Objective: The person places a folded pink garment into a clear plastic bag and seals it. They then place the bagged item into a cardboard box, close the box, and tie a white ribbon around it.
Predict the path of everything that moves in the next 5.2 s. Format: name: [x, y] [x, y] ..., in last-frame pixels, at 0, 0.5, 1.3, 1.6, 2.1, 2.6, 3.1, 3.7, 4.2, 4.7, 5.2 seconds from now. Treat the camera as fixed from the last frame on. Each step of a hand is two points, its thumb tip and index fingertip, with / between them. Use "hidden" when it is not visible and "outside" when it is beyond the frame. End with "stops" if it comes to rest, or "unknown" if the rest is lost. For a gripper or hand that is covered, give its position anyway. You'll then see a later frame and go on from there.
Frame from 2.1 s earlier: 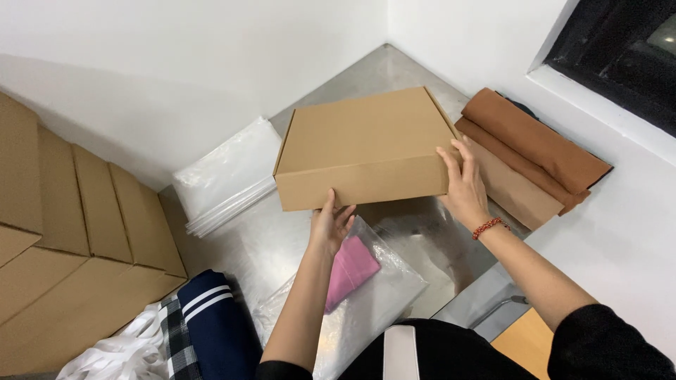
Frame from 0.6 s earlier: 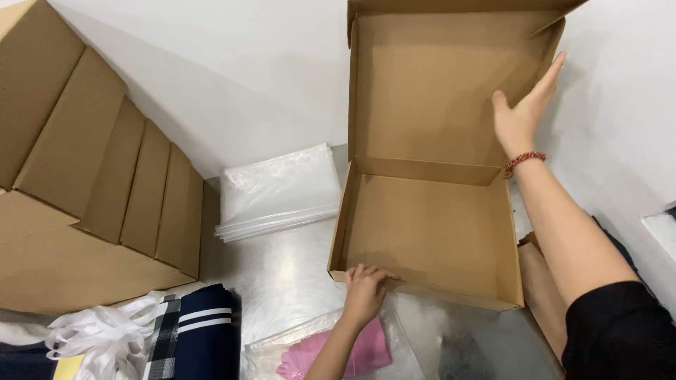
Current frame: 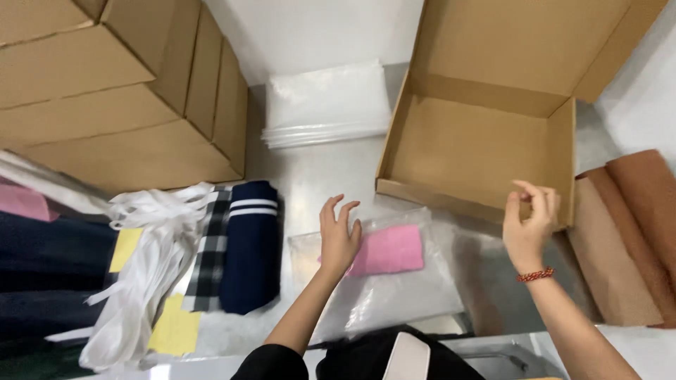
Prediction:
brown cardboard mailer box: [481, 127] [481, 127] [481, 127] [481, 127] [481, 127] [481, 127] [498, 98] [485, 103] [497, 118] [503, 140] [492, 171]
pink garment in clear plastic bag: [378, 255] [372, 251] [380, 268] [401, 248] [473, 159] [470, 154] [462, 161] [462, 161] [462, 161] [462, 161] hidden
left hand: [354, 223]/[357, 205] [312, 263]/[285, 247] [305, 265]/[311, 264] [319, 238]/[326, 238] [404, 128]/[404, 128] [412, 123]/[410, 112] [396, 141]/[388, 121] [372, 173]/[371, 159] [377, 176]/[374, 164] [372, 192]/[372, 179] [367, 190]/[371, 185]
right hand: [518, 194]/[513, 185] [430, 233]/[441, 232] [453, 274]/[452, 270] [485, 249]/[488, 245] [561, 159]/[567, 152] [541, 148]/[539, 140] outside [638, 25]/[635, 54] [644, 93]/[641, 96] outside [646, 220]/[647, 197]

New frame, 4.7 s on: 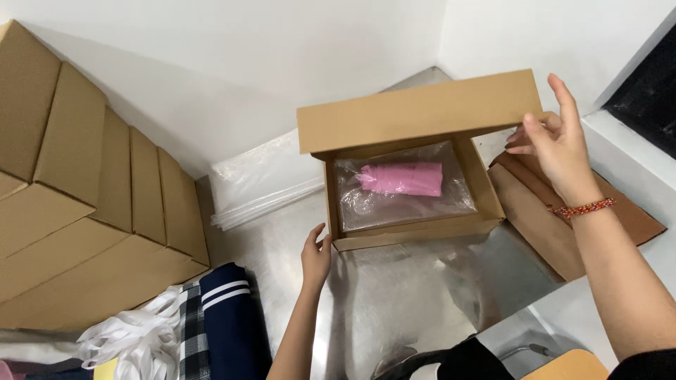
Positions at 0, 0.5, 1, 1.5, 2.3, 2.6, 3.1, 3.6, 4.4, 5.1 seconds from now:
brown cardboard mailer box: [412, 156] [415, 181] [410, 192] [412, 197] [430, 164] [426, 162] [419, 166] [416, 164] [426, 173] [410, 208]
left hand: [327, 236]/[324, 224] [320, 236]/[325, 230] [325, 223]/[322, 216] [337, 236]/[329, 225] [297, 191]/[311, 176] [288, 184]/[297, 168] [311, 180]/[286, 147] [310, 175]/[298, 142] [310, 193]/[292, 160] [328, 275]/[321, 257]
right hand: [527, 117]/[552, 79] [532, 184]/[527, 166] [509, 216]/[501, 211] [492, 217]/[490, 226] [557, 146]/[536, 136] [562, 142]/[561, 154] [534, 148]/[548, 135] [562, 106]/[571, 74] [538, 141]/[550, 116] [518, 228]/[519, 250]

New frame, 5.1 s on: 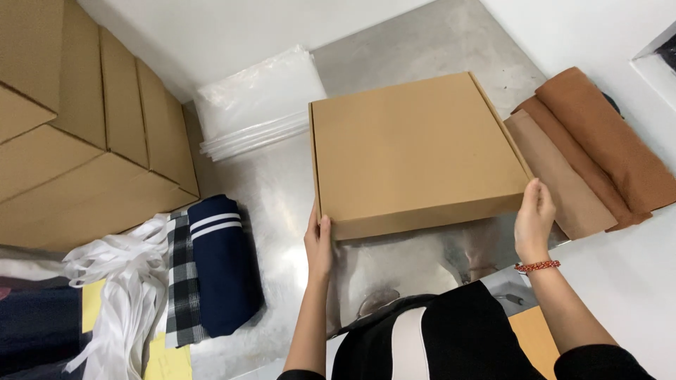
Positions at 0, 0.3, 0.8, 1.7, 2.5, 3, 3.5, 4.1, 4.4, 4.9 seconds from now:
brown cardboard mailer box: [414, 156] [407, 157] [407, 157] [417, 149] [403, 167] stops
left hand: [326, 214]/[319, 196] [339, 214]/[312, 196] [383, 232]/[399, 196] [382, 233]/[396, 196] [293, 333]/[284, 319] outside outside outside outside [86, 379]/[99, 365]
right hand: [537, 181]/[532, 205] [495, 192]/[511, 169] [417, 247]/[418, 189] [429, 236]/[421, 188] [332, 306]/[317, 270] [215, 379]/[199, 367] outside outside/[124, 366] outside/[120, 366] outside

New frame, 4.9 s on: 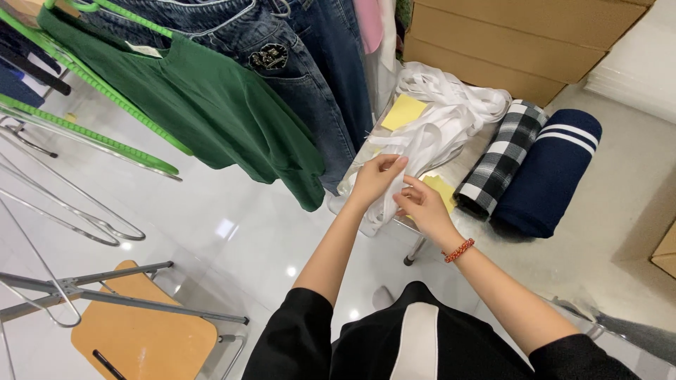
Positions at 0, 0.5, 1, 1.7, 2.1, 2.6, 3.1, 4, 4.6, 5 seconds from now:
white ribbon: [399, 177] [408, 167] [370, 247] outside outside outside outside outside outside outside
left hand: [408, 159]/[402, 157] [401, 150]/[403, 136] [333, 283]/[325, 248] outside outside outside outside outside outside outside
right hand: [394, 197]/[398, 177] [422, 181]/[423, 166] [421, 213]/[423, 215] outside/[326, 374] outside outside outside outside outside outside

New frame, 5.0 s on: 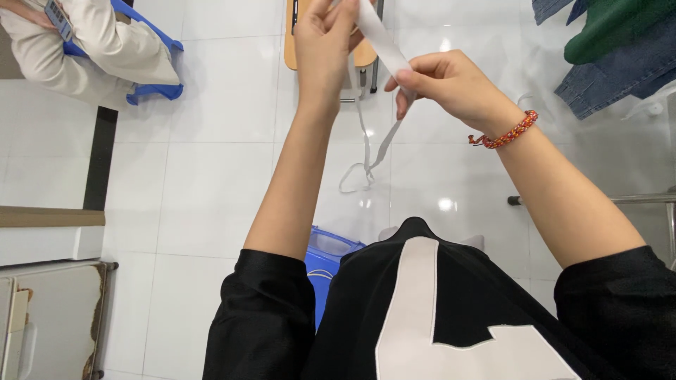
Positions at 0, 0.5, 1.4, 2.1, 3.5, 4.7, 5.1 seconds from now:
white ribbon: [382, 42] [361, 25] [385, 74] [467, 107] outside outside outside
left hand: outside [248, 10]/[240, 2] [331, 57]/[348, 57] [434, 103]/[418, 115] outside outside outside
right hand: [395, 73]/[387, 95] [469, 34]/[477, 51] [389, 69]/[392, 79] [505, 99]/[523, 122] outside outside outside

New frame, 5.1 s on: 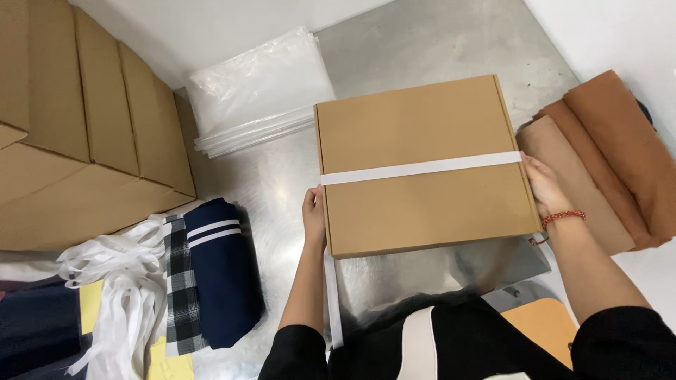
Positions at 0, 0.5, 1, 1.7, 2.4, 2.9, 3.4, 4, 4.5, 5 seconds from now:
brown cardboard mailer box: [423, 167] [424, 178] [435, 183] [407, 107] [402, 104] [407, 107] stops
white ribbon: [421, 168] [421, 174] [411, 141] [305, 206] [335, 213] [353, 184] [401, 177] [407, 175] [405, 185] [406, 187]
left hand: [319, 186]/[326, 199] [320, 204]/[331, 211] [283, 202]/[300, 208] [282, 165]/[286, 165] [297, 175]/[305, 174] [364, 191]/[363, 181] [415, 180]/[404, 177] [417, 178]/[410, 177] [401, 192]/[406, 181] [382, 216]/[395, 209]
right hand: [519, 152]/[512, 160] [514, 171]/[506, 169] [539, 154]/[536, 153] [525, 105]/[540, 101] [509, 126]/[505, 126] [462, 163]/[451, 155] [400, 181]/[398, 182] [422, 178]/[423, 178] [407, 202]/[416, 194] [405, 183]/[408, 187]

